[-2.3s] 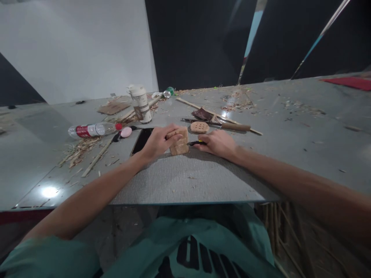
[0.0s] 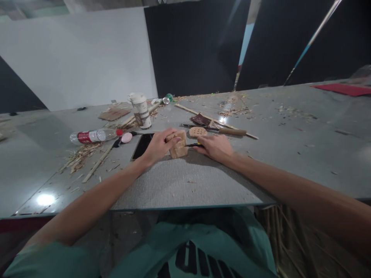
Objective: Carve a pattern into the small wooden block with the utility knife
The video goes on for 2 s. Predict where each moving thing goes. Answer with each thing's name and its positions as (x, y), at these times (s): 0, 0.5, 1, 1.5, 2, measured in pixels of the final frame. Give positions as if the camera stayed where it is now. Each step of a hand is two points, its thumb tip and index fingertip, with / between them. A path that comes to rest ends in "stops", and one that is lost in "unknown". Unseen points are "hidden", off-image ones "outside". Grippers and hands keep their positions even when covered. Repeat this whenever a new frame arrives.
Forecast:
left hand: (182, 137)/(181, 137) (181, 137)/(181, 137) (181, 138)/(182, 138) (183, 141)/(181, 139) (185, 144)/(185, 140)

